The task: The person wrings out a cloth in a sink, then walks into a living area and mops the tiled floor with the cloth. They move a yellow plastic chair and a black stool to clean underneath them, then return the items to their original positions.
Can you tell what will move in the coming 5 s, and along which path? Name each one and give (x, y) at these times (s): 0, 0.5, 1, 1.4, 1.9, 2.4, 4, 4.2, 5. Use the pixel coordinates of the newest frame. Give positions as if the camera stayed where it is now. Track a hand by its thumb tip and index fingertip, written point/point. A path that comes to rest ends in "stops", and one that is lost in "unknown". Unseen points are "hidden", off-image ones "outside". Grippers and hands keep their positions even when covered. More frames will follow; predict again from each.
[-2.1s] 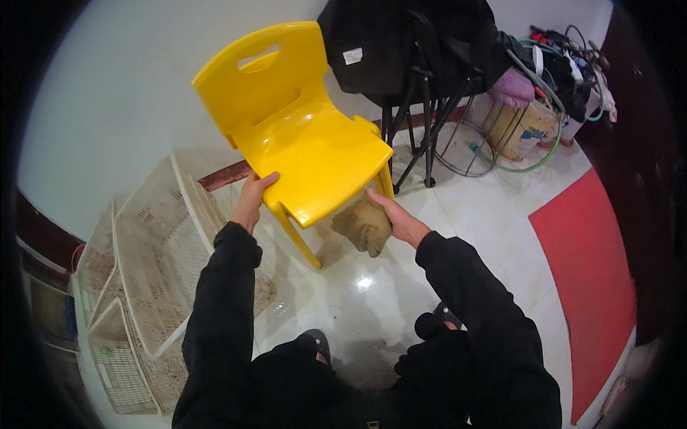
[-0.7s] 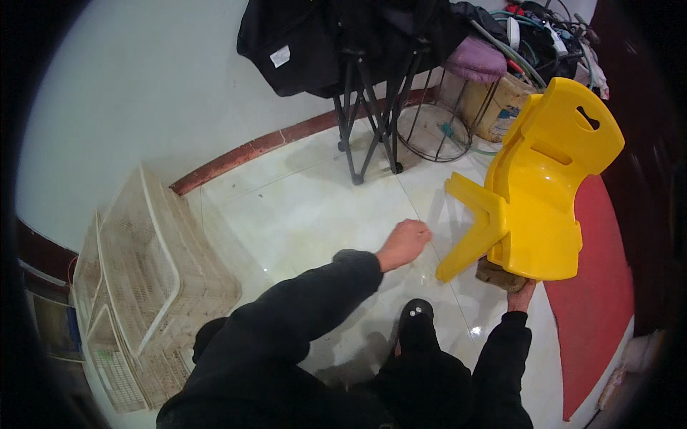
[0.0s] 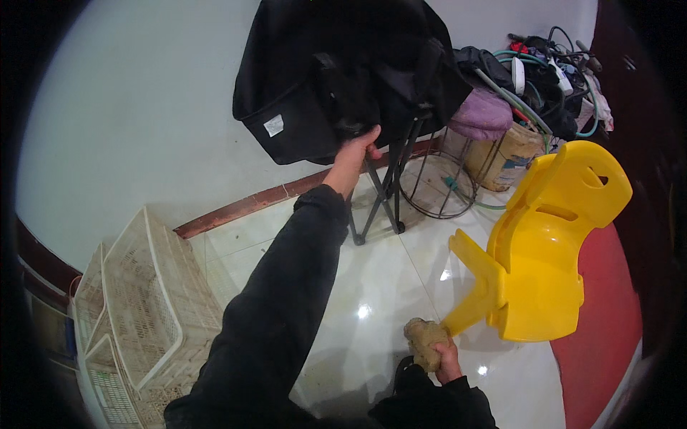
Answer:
black folding chair: (354, 97) (317, 117) (197, 146) (188, 165) stops
brown cleaning cloth: (425, 341) (345, 230) (399, 231) (382, 220) (379, 181) (335, 216) (389, 262) (338, 320) (344, 236)
left hand: (375, 126)/(373, 142) (262, 163)/(265, 182) (178, 189)/(185, 207) (301, 281)/(298, 276) (344, 279)/(325, 256) (342, 281)/(325, 258) (324, 322)/(323, 320) (330, 332)/(326, 331) (343, 222)/(341, 224)
right hand: (432, 343)/(434, 329) (328, 242)/(341, 213) (406, 223)/(411, 209) (375, 242)/(371, 228) (385, 184)/(388, 168) (341, 229)/(333, 220) (396, 284)/(392, 275) (352, 328)/(345, 322) (413, 186)/(413, 186)

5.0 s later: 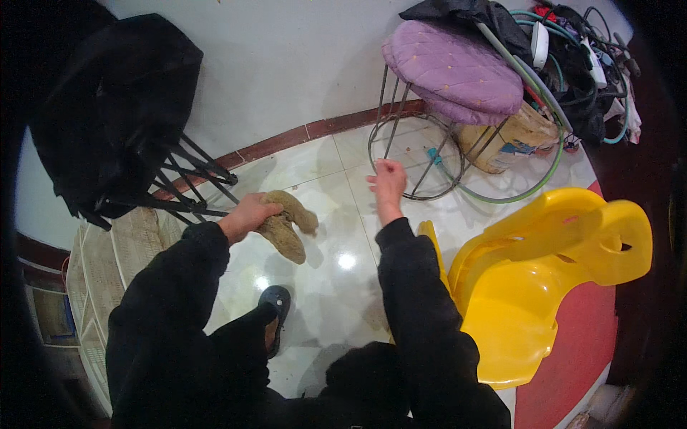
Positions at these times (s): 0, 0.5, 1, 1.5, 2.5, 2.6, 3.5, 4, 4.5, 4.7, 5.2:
brown cleaning cloth: (284, 222) (307, 174) (316, 177) (359, 151) (354, 242) (361, 232) (414, 187) (349, 195) (284, 204) (346, 149) (271, 201)
purple-cushioned wire stools: (438, 109) (443, 113) (445, 111) (457, 120) (448, 120) (445, 117) (466, 129) (462, 135) stops
left hand: (282, 206)/(284, 205) (309, 207)/(302, 179) (327, 211)/(327, 185) (371, 177)/(371, 156) (408, 145)/(406, 145) (409, 136)/(405, 138) (416, 126)/(409, 129) (396, 165)/(395, 143) (255, 243)/(254, 226) (229, 256)/(229, 244) (191, 246)/(184, 235)
right hand: (378, 161)/(380, 159) (387, 150)/(393, 150) (400, 139)/(399, 147) (404, 141)/(403, 150) (353, 251)/(359, 238) (347, 252)/(355, 236) (389, 204)/(393, 199) (373, 195)/(381, 189) (296, 209)/(292, 198) (338, 158)/(341, 147) (287, 221)/(276, 220)

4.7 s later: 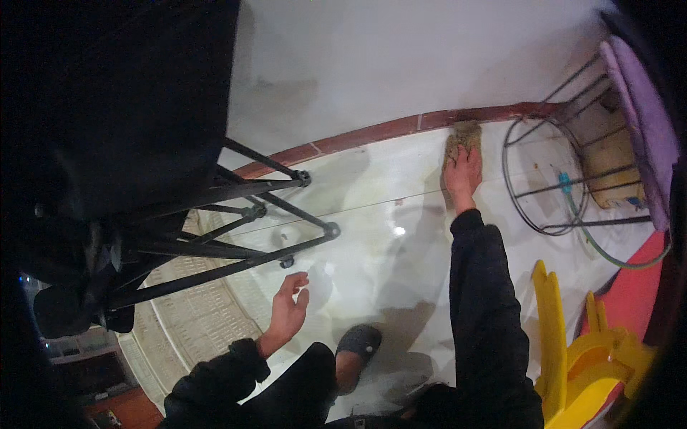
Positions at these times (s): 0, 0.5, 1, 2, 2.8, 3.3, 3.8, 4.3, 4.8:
black folding chair: (134, 161) (134, 161) (134, 161) (567, 52) (578, 102) stops
brown cleaning cloth: (463, 148) (357, 207) (496, 215) (457, 289) (496, 291) (488, 288) (292, 332) (405, 201) (242, 229)
left hand: (306, 293)/(305, 276) (254, 294)/(239, 274) (164, 248)/(162, 242) (510, 160)/(475, 110) (345, 349)/(349, 326) (314, 359)/(319, 346) (311, 343)/(307, 329) (316, 313)/(306, 294) (324, 314)/(308, 293)
right hand: (452, 158)/(456, 143) (379, 235)/(363, 234) (498, 246)/(493, 227) (460, 299)/(465, 282) (498, 303)/(507, 282) (486, 301)/(495, 284) (312, 347)/(309, 336) (400, 222)/(417, 199) (259, 240)/(247, 228)

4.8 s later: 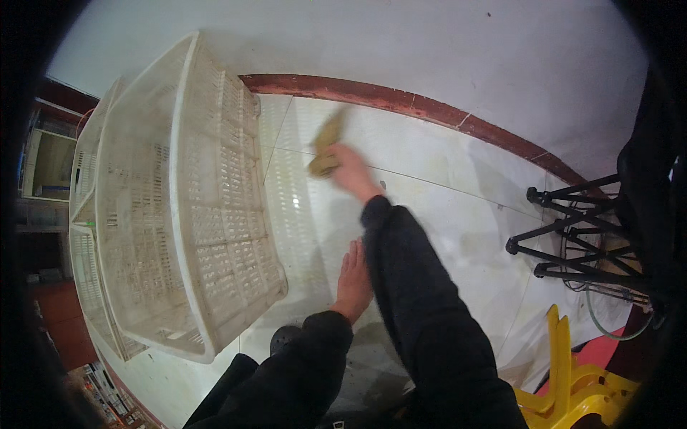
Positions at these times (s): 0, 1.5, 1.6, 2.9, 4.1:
brown cleaning cloth: (327, 145) (487, 258) (475, 258) (501, 312) (494, 320)
left hand: (375, 277)/(367, 248) (400, 299)/(400, 293) (393, 298)/(391, 292) (367, 369)/(371, 355) (476, 328)/(491, 324)
right hand: (342, 167)/(335, 147) (490, 284)/(505, 266) (471, 288)/(480, 271) (503, 330)/(517, 317) (495, 337)/(507, 324)

